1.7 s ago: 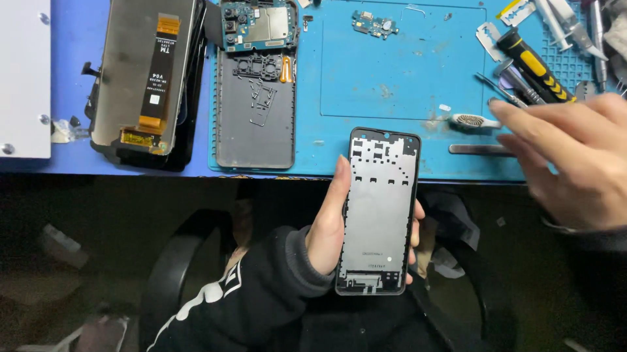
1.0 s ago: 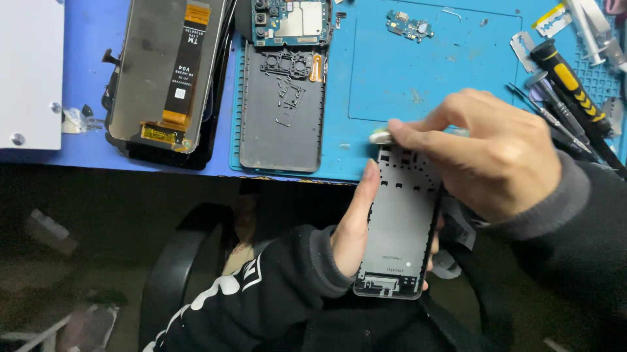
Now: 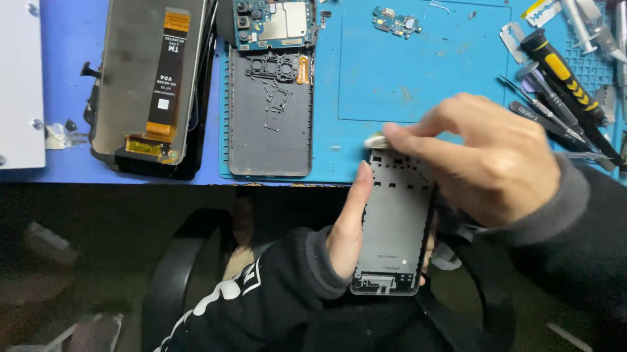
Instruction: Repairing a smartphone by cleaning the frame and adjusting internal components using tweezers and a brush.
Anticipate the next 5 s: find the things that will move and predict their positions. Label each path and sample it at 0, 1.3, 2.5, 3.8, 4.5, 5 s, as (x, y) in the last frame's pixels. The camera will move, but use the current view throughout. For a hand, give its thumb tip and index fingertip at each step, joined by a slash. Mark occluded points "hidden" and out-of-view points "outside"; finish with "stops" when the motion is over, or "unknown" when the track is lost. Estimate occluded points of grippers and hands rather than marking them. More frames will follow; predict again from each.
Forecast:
black smartphone frame with silver plate: (394, 217) (392, 214) (426, 122) (391, 96) (315, 96) (419, 122)
small white cleaning brush: (380, 142) (470, 120) (428, 197) (414, 282) (391, 226) (392, 243)
left hand: (355, 163)/(431, 215) (350, 161)/(430, 220) (365, 71)/(469, 113) (306, 59)/(426, 48) (230, 147)/(358, 62) (329, 88)/(457, 87)
right hand: (453, 151)/(400, 124) (505, 151)/(469, 134) (471, 177)/(445, 162) (460, 261)/(432, 249) (448, 198)/(433, 184) (440, 224)/(410, 220)

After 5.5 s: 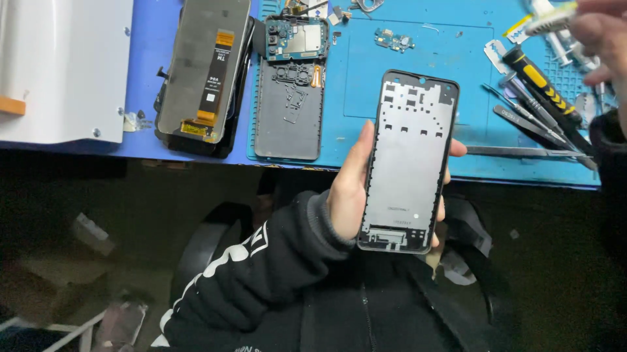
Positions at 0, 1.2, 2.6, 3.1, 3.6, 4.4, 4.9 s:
black smartphone frame with silver plate: (408, 162) (326, 231) (325, 235) (314, 231) (310, 219) (308, 229) (347, 162)
small white cleaning brush: (556, 19) (529, 135) hidden hidden hidden hidden hidden
off-white cleaning cloth: outside outside outside hidden hidden (372, 102) (512, 253)
flat silver metal scalpel: (524, 153) (506, 152) hidden hidden hidden hidden hidden
left hand: (361, 118)/(447, 155) (278, 190)/(368, 231) (280, 196)/(369, 225) (270, 192)/(360, 214) (263, 193)/(355, 213) (252, 201)/(353, 218) (298, 154)/(371, 120)
right hand: (584, 40)/(589, 28) (541, 151)/(558, 140) (621, 30)/outside unknown

